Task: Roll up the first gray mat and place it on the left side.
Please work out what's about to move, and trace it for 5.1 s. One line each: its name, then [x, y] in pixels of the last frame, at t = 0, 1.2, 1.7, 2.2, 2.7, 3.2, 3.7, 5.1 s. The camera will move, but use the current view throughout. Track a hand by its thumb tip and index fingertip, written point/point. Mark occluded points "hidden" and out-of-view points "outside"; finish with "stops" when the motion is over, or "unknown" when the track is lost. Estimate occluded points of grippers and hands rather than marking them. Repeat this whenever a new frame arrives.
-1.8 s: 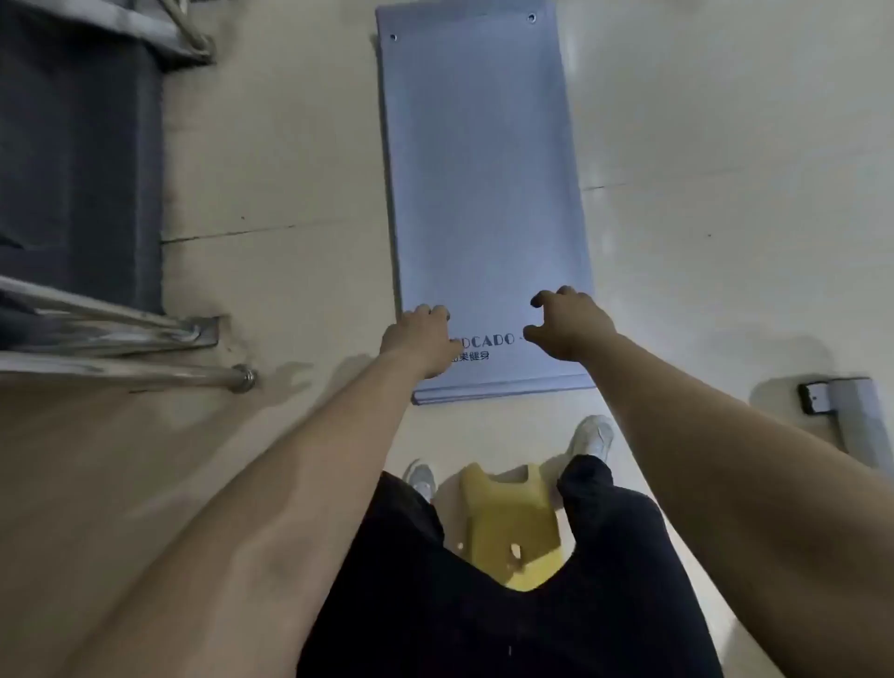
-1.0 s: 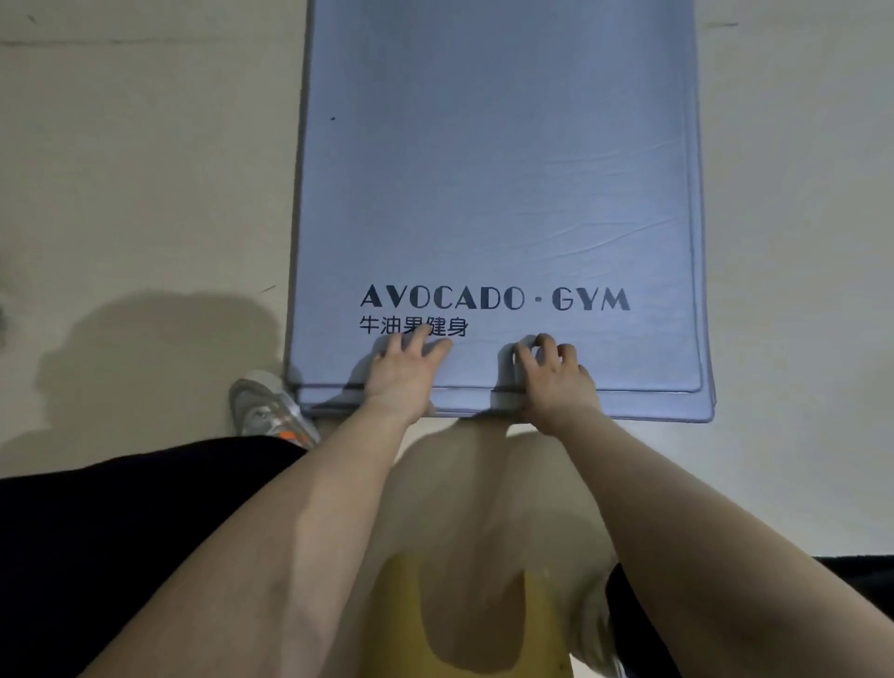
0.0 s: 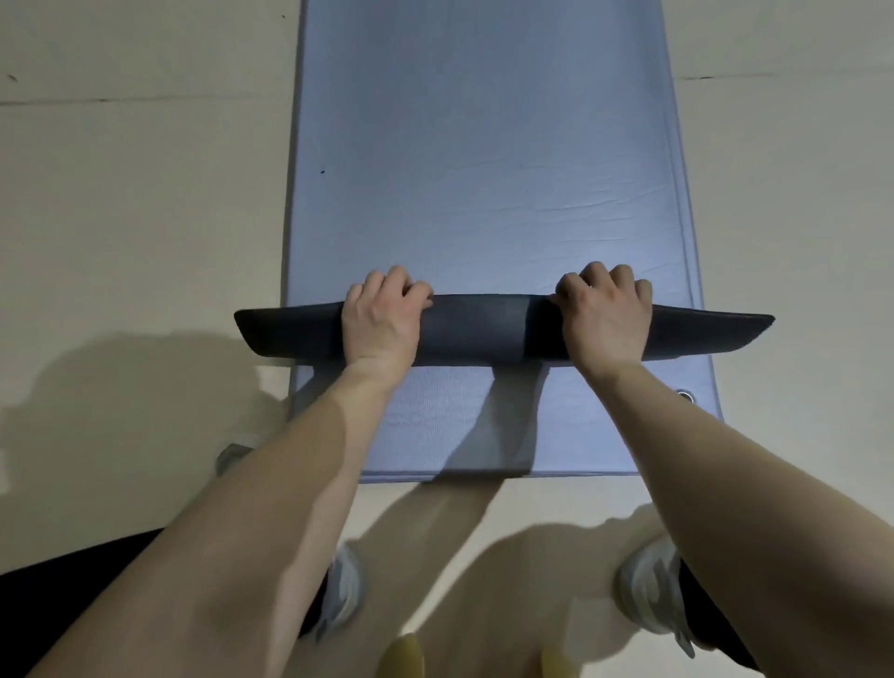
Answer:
gray exercise mat with black underside: [486, 189] [486, 202] [486, 176] [485, 184] [487, 162] [487, 204] [491, 173] [491, 172]
left hand: [413, 306]/[410, 306] [433, 310]/[408, 308] [437, 370]/[436, 323] [439, 324]/[423, 293] [438, 338]/[438, 261] [441, 400]/[440, 346] [450, 353]/[432, 243] [438, 335]/[442, 243]
right hand: [573, 295]/[579, 302] [503, 390]/[536, 342] [504, 354]/[536, 334] [509, 390]/[540, 307] [557, 335]/[545, 275] [519, 431]/[548, 358] [536, 361]/[547, 273] [529, 340]/[536, 257]

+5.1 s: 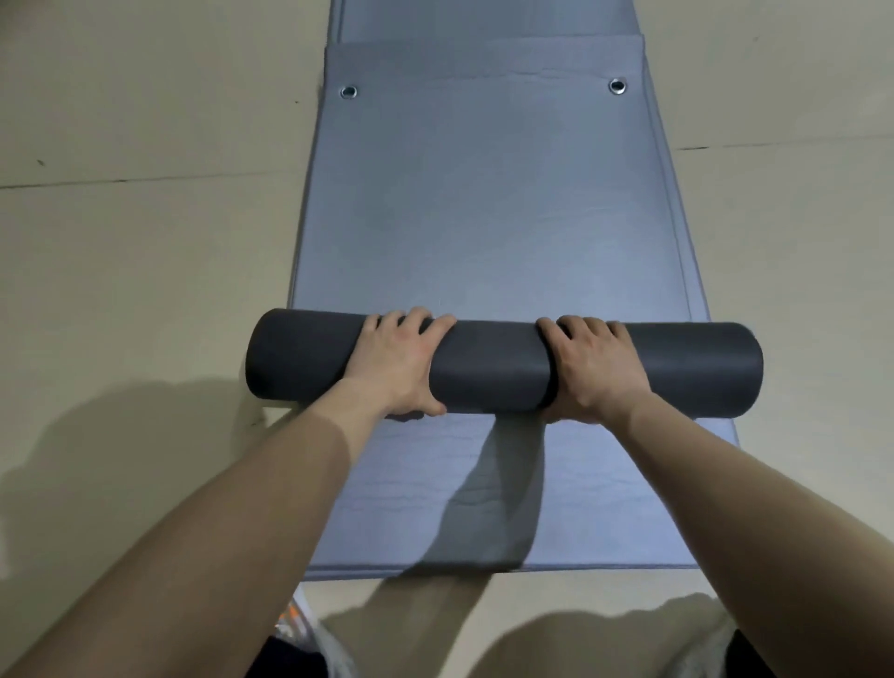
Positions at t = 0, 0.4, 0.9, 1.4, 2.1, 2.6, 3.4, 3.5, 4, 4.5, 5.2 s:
gray exercise mat with black underside: [496, 252] [502, 331] [499, 272] [499, 363] [495, 304] [488, 424] [486, 334] [484, 319] [345, 383] [152, 443] outside
left hand: [446, 415]/[448, 320] [454, 495]/[455, 406] [461, 397]/[436, 288] [441, 505]/[453, 396] [452, 371]/[411, 270] [408, 507]/[417, 385] [453, 359]/[414, 264] [451, 333]/[408, 256] [392, 385]/[358, 393] [244, 425]/[228, 429] outside
right hand: [541, 419]/[544, 333] [557, 526]/[567, 411] [556, 426]/[564, 320] [562, 502]/[553, 390] [568, 433]/[568, 319] [574, 504]/[548, 384] [549, 415]/[553, 294] [543, 393]/[547, 276] [404, 430]/[455, 364] [246, 457]/[300, 377] outside

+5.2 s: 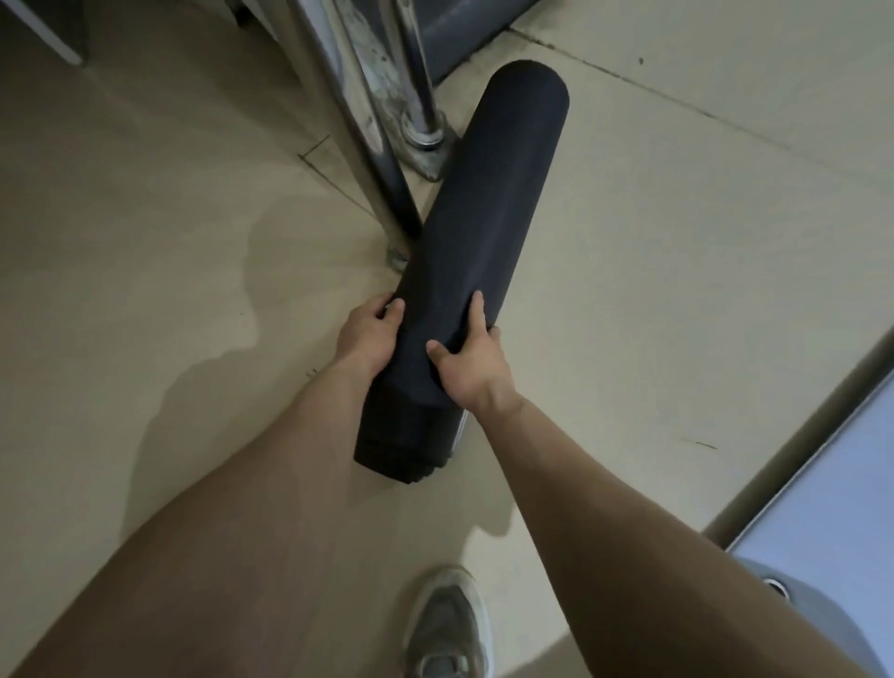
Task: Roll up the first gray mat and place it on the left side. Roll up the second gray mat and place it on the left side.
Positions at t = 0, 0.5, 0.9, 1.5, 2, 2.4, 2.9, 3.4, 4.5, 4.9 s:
gray exercise mat with black underside: [464, 266] outside stops
gray exercise mat with black underside: [838, 517] [838, 517] outside outside outside outside outside outside outside outside
left hand: [403, 300]/[399, 297] [817, 605]/[768, 520] outside outside outside outside outside outside outside outside
right hand: [432, 337]/[483, 290] outside outside outside outside outside outside outside outside outside

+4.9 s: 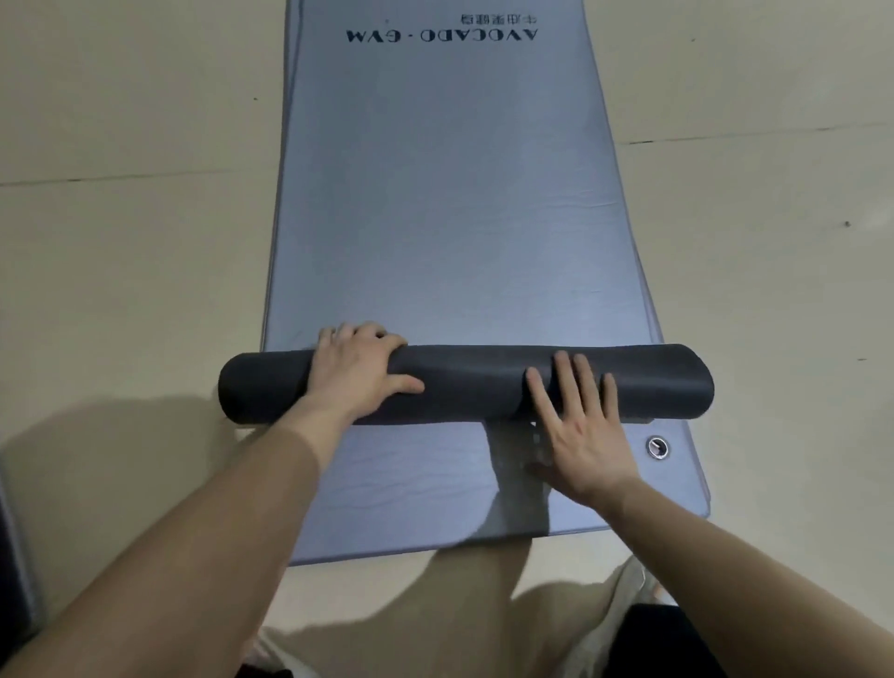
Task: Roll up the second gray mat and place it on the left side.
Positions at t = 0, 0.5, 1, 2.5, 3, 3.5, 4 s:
gray exercise mat with black underside: [454, 231] [456, 225] [458, 251] [460, 266] [462, 324] [457, 304] [458, 343]
left hand: [423, 379]/[401, 343] [396, 406]/[405, 321] [400, 429]/[382, 363] [433, 419]/[396, 321] [430, 468]/[404, 386] [419, 418]/[418, 329] [416, 459]/[405, 363]
right hand: [538, 465]/[541, 369] [527, 404]/[520, 325] [533, 432]/[520, 352] [524, 431]/[530, 336] [527, 477]/[520, 393] [524, 455]/[502, 360] [507, 449]/[490, 358]

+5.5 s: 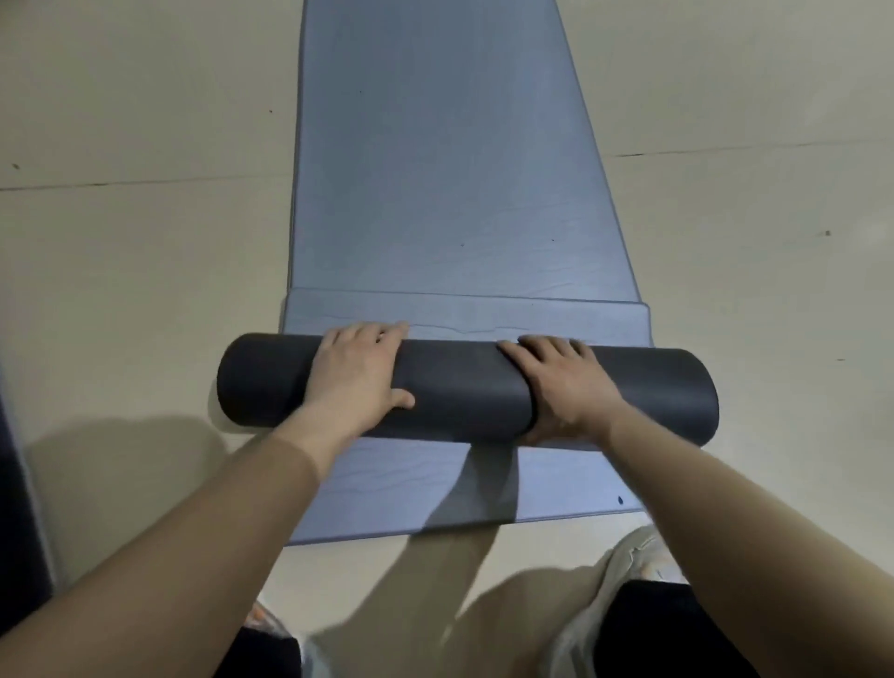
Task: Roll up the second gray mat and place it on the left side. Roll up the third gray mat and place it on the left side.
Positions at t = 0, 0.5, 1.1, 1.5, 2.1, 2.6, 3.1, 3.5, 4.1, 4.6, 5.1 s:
gray exercise mat with black underside: [468, 380] [467, 317] [246, 382] [34, 403] [47, 440] stops
gray exercise mat with black underside: [450, 196] [450, 196] [450, 196] [450, 196] [450, 196] [467, 299] [465, 262] [462, 281] [462, 264] stops
left hand: [422, 407]/[407, 321] [414, 354]/[352, 314] [222, 360]/[159, 351] [5, 421]/outside [172, 423]/[172, 402] [420, 532]/[448, 466] [407, 410]/[407, 400] [409, 488]/[398, 427] [408, 391]/[387, 396] [434, 368]/[407, 347] [416, 454]/[426, 398]
right hand: [514, 446]/[501, 337] [518, 361]/[506, 268] [214, 393]/[266, 352] outside/[80, 392] [343, 415]/[364, 393] [557, 511]/[538, 446] [555, 406]/[559, 404] [551, 441]/[537, 397] [502, 393]/[543, 400] [505, 420]/[508, 346] [509, 450]/[507, 387]

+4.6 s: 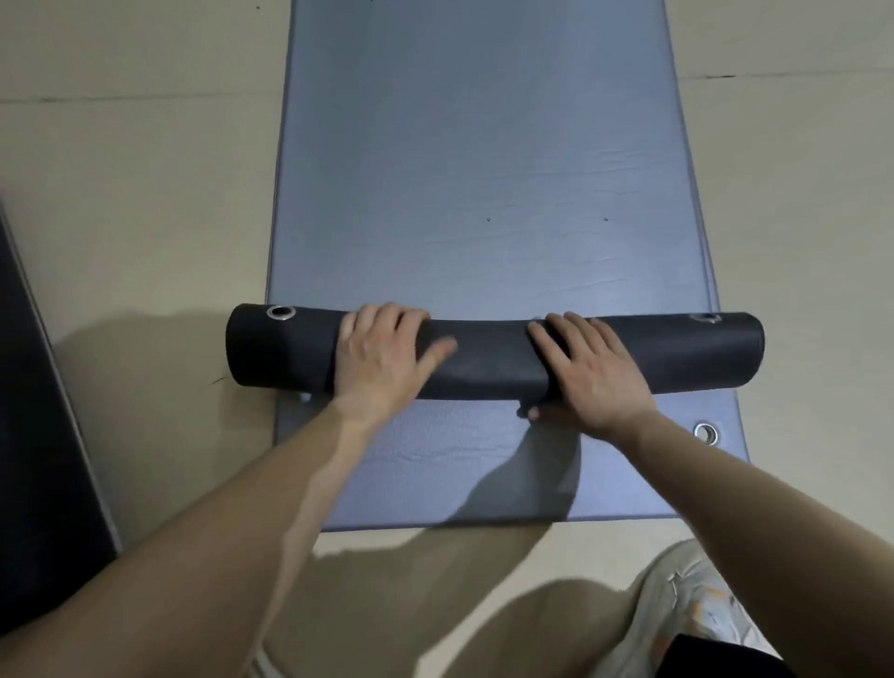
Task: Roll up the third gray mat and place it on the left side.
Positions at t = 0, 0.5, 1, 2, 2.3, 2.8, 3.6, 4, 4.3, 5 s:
gray exercise mat with black underside: [485, 210] [490, 216] [486, 197] [493, 217] [486, 206] [490, 204] [486, 222] [488, 287] [479, 292] [480, 225]
left hand: [450, 350]/[417, 321] [423, 456]/[438, 385] [462, 396]/[423, 313] [431, 437]/[402, 365] [439, 404]/[402, 297] [415, 434]/[413, 335] [426, 423]/[406, 313] [402, 499]/[401, 409] [409, 467]/[399, 382] [402, 404]/[393, 295]
right hand: [533, 414]/[542, 324] [539, 458]/[538, 377] [537, 382]/[568, 332] [547, 441]/[555, 345] [560, 427]/[573, 332] [544, 432]/[549, 339] [556, 436]/[563, 324] [546, 499]/[538, 394] [528, 531]/[552, 394] [532, 402]/[537, 308]

